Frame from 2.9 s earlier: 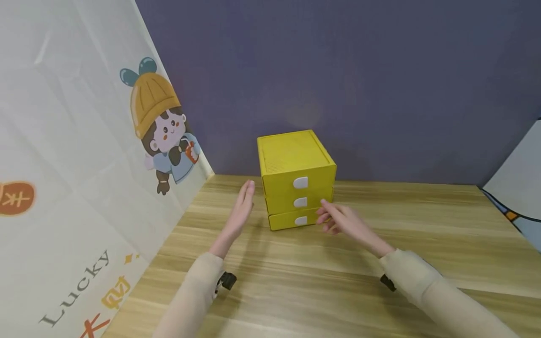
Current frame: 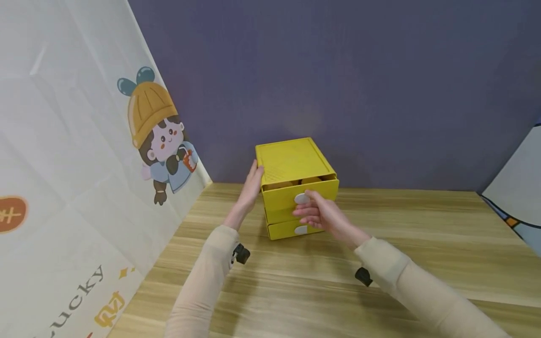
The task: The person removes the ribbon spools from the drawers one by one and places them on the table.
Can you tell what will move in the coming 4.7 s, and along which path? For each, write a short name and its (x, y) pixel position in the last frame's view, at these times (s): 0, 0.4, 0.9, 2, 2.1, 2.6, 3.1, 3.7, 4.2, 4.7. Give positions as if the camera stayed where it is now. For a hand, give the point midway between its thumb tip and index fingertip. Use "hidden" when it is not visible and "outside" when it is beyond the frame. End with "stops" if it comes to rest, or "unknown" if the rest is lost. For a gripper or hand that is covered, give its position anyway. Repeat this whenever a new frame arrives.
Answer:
yellow drawer with white handle: (301, 196) (303, 200) (305, 207) (309, 219) (309, 220) (311, 226) (312, 229) stops
right hand: (303, 200) (304, 204) (307, 211) (310, 224) (311, 225) (313, 232) (314, 236) (324, 240) (298, 203) (289, 215)

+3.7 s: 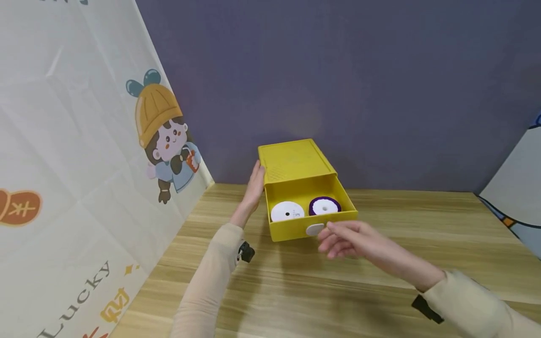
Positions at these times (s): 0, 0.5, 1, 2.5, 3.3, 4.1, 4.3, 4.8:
white ribbon spool: (287, 213) (287, 213) (287, 213) (316, 182) (379, 189) (384, 216) (386, 223) (385, 234)
right hand: (325, 236) (300, 200) (291, 213) (318, 185) (382, 192) (386, 222) (387, 227) (387, 237)

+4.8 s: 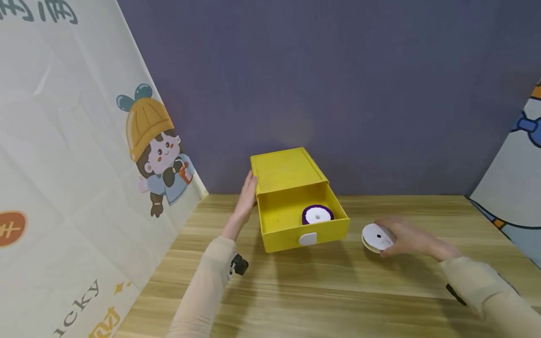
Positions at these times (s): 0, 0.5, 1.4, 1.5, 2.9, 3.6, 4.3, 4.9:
white ribbon spool: (379, 238) (375, 246) (374, 249) stops
purple ribbon spool: (318, 216) (318, 216) (318, 216) (318, 216) (318, 216) (317, 216) (314, 211) (330, 192)
right hand: (381, 241) (379, 251) (377, 254) (378, 254) (321, 210) (315, 217) (313, 213) (331, 194)

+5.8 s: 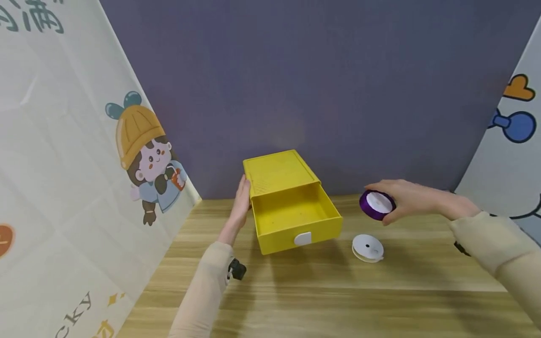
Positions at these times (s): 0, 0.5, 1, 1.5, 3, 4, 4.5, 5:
purple ribbon spool: (377, 204) (397, 222) (404, 237) (409, 249) stops
right hand: (377, 209) (397, 226) (405, 241) (412, 253) (410, 255) (340, 259) (310, 245) (304, 235)

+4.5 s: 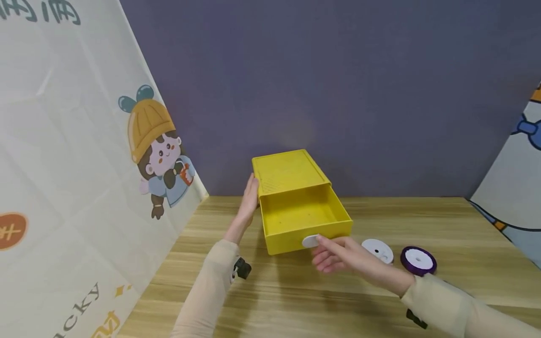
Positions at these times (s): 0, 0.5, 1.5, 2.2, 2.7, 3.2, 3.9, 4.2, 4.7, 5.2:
yellow drawer with white handle: (309, 238) (307, 231) (298, 204) stops
yellow drawer with white handle: hidden hidden (295, 221) (295, 221) (295, 221) (297, 221) (300, 229) (303, 237) (307, 250) (310, 258)
right hand: (318, 248) (313, 238) (303, 209) (307, 212) (301, 226) (301, 226) (304, 233) (307, 243) (311, 257) (316, 266)

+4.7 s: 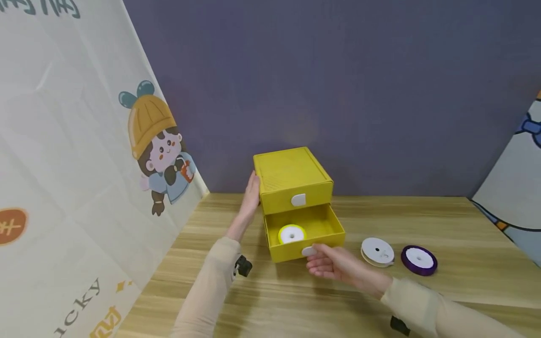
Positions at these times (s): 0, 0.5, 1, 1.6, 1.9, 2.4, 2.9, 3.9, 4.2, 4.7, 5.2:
yellow ribbon spool: (292, 236) (292, 236) (292, 236) (292, 236) (289, 242) (289, 243) (289, 235) (347, 221) (377, 227) (391, 255) (388, 280)
right hand: (311, 255) (316, 265) (310, 242) (300, 241) (294, 243) (295, 242) (295, 240) (343, 220) (369, 226) (383, 252) (381, 280)

